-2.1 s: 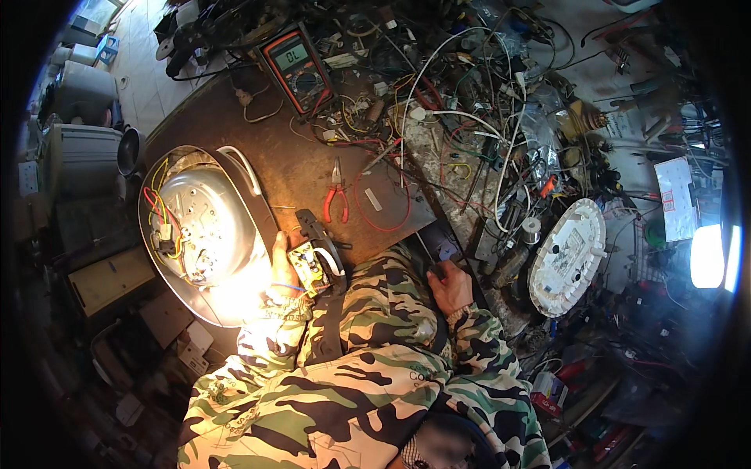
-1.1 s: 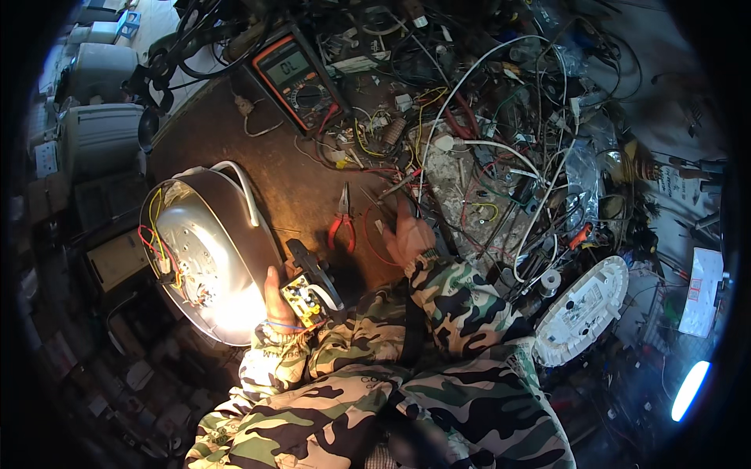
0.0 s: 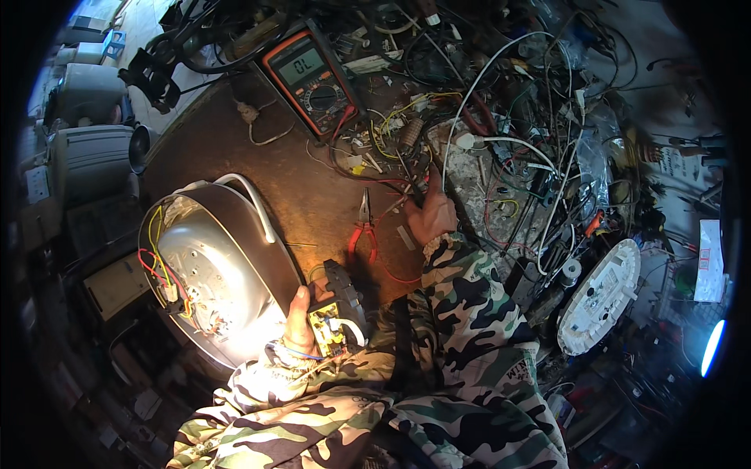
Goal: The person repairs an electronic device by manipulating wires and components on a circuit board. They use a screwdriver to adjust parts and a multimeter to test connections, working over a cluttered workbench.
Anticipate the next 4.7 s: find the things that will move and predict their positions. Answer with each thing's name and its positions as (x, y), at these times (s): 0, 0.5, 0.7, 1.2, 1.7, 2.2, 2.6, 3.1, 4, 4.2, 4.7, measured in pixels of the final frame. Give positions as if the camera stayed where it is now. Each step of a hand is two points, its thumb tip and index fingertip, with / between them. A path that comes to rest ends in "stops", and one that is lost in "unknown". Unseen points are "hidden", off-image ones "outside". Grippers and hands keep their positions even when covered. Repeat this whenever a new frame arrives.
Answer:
circuit board assembly with black plastic bracket: (337, 317) (339, 317) (340, 314) (340, 317) (337, 306) (348, 307) (321, 340) (270, 358) (266, 374) (269, 372) (278, 362)
screwdriver with red and black handle: hidden hidden hidden hidden (405, 245) (393, 295) (353, 302) (253, 329) (271, 345) (264, 350) (275, 342)
left hand: (295, 285)/(336, 280) (300, 285)/(342, 279) (302, 284)/(343, 277) (300, 285)/(342, 278) (289, 278)/(347, 271) (307, 292)/(342, 282) (269, 333)/(311, 301) (234, 353)/(260, 328) (257, 389)/(262, 356) (263, 395)/(263, 357) (254, 374)/(272, 350)
right hand: (410, 204)/(436, 169) (388, 203)/(400, 171) (381, 208)/(391, 174) (375, 200)/(381, 171) (394, 264)/(400, 257) (371, 330)/(382, 311) (340, 340)/(333, 324) (266, 364)/(258, 346) (269, 360)/(266, 342) (267, 368)/(260, 350) (274, 359)/(272, 341)

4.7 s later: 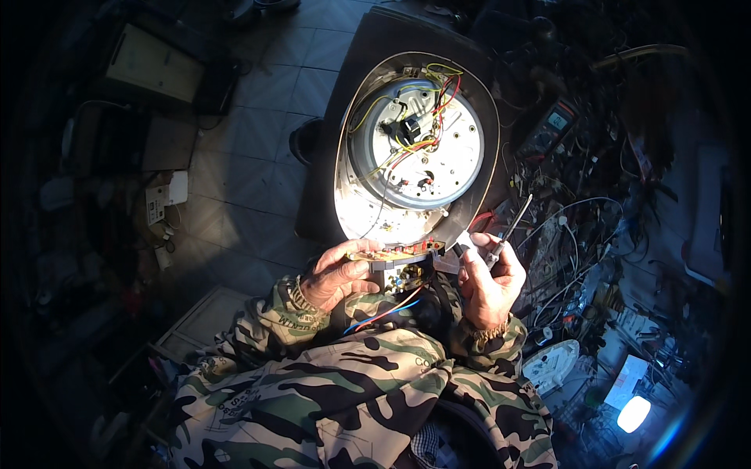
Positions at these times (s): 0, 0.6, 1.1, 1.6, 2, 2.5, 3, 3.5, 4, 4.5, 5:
circuit board assembly with black plastic bracket: (397, 263) (396, 263) (404, 245) (416, 249) (422, 259) (429, 248) (440, 234) (449, 228) stops
screwdriver with red and black handle: (503, 238) (502, 249) (509, 250) (526, 247) (511, 251) (496, 241) (478, 247) (487, 253) (491, 262) (488, 256) (491, 256)
left hand: (359, 260)/(378, 249) (338, 244)/(369, 236) (381, 257)/(390, 214) (396, 282)/(398, 224) (393, 230)/(413, 225) (417, 238)/(442, 227) (443, 239)/(445, 225) (455, 223)/(456, 226) (449, 219)/(453, 223) (452, 224)/(455, 219) (460, 230)/(452, 216)
right hand: (468, 253)/(474, 237) (463, 269)/(466, 251) (465, 280)/(471, 258) (487, 270)/(493, 255) (480, 277)/(481, 259) (471, 268)/(470, 259) (462, 271)/(462, 258) (468, 265)/(472, 254) stops

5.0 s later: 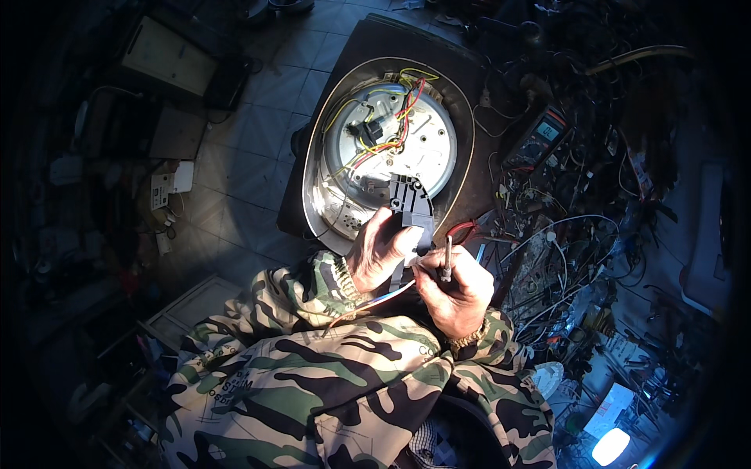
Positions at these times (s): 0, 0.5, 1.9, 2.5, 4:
circuit board assembly with black plastic bracket: (411, 226) (409, 227) (386, 220) (360, 222) (351, 256)
screwdriver with red and black handle: (447, 260) (434, 265) (434, 276) (422, 248) (405, 253)
left hand: (417, 231)/(416, 219) (419, 235)/(412, 218) (346, 209)/(388, 203) (310, 200)/(369, 193) (324, 254)/(349, 239)
right hand: (420, 272)/(424, 261) (418, 273)/(423, 264) (413, 275)/(417, 265) (397, 266)/(403, 258) (390, 269)/(398, 256)

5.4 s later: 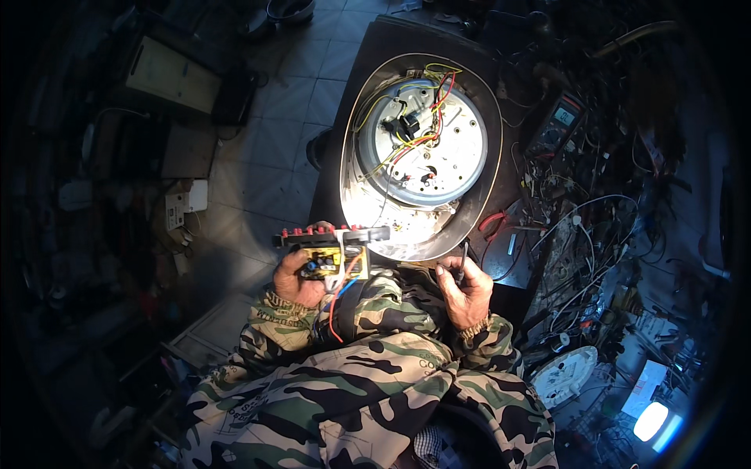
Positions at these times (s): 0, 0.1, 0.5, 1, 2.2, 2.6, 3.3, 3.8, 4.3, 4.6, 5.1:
circuit board assembly with black plastic bracket: (332, 251) (314, 246) (293, 229) (289, 222) (317, 216) (328, 216) (353, 235) (366, 252) (371, 242) (376, 235) (377, 233)
screwdriver with red and black handle: (464, 265) (459, 265) (449, 258) (448, 261) hidden (428, 228) (419, 213) (420, 214) (417, 223) stops
left hand: (303, 253)/(324, 224) (285, 247)/(311, 224) (257, 232)/(285, 216) (256, 226)/(279, 211) (288, 222)/(308, 208) (300, 217)/(320, 206) (342, 239)/(337, 224) (352, 250)/(352, 242) (361, 235)/(364, 231) (372, 227)/(368, 221) (381, 225)/(379, 223)
right hand: (439, 269)/(441, 268) (437, 269)/(440, 268) (432, 265)/(433, 264) (428, 265)/(429, 266) (420, 240)/(416, 232) (427, 240)/(420, 236) (408, 230)/(404, 229) (410, 232)/(405, 231) (411, 240)/(404, 237) (410, 242)/(404, 237) (409, 240)/(409, 234)

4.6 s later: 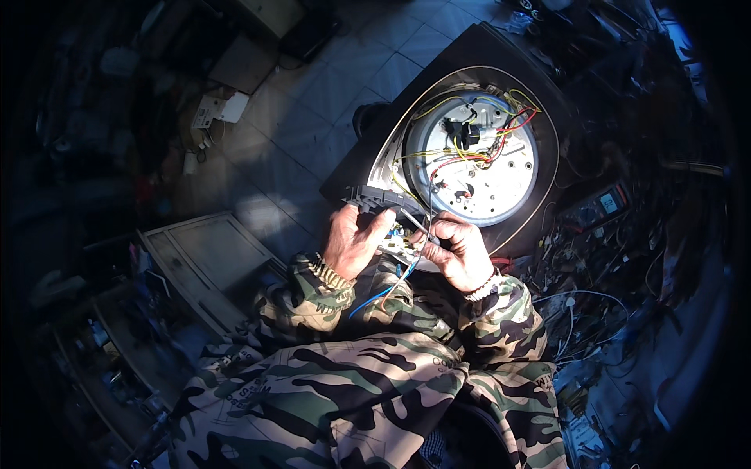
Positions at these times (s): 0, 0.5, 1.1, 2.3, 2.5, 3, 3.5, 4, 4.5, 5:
screwdriver with red and black handle: (426, 232) (430, 229) (430, 230) (424, 234) (424, 234) (425, 234) (430, 230) (444, 228) (475, 256) hidden
right hand: (420, 245)/(415, 238) (419, 243)/(421, 237) (416, 244)/(417, 238) (420, 246)/(421, 238) (419, 246)/(420, 238) (421, 247)/(418, 238) (428, 248)/(427, 236) (432, 237)/(434, 228) (480, 261)/(481, 245) (499, 267)/(504, 255)

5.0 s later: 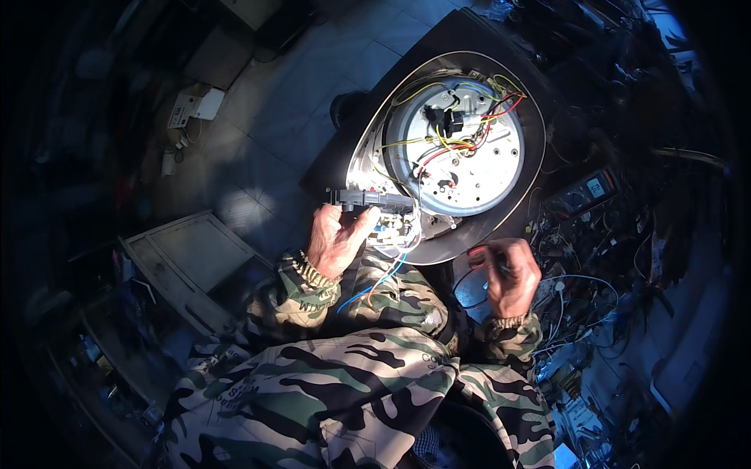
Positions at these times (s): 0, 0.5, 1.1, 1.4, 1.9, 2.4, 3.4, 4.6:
circuit board assembly with black plastic bracket: (378, 216) (375, 216) (364, 219) (351, 214) (339, 203) (339, 208) (433, 248) (398, 234)
left hand: (376, 214)/(375, 208) (377, 213)/(375, 210) (350, 206)/(353, 215) (332, 200)/(336, 198) (300, 204)/(321, 186) (299, 206)/(328, 197) (370, 225)/(397, 195) (369, 199)/(374, 193)
right hand: (490, 257)/(494, 245) (421, 225)/(414, 209) (425, 228)/(426, 223) (424, 227)/(423, 223) (383, 271)/(396, 279) (347, 265)/(358, 236) (425, 277)/(451, 256) (419, 260)/(428, 227)

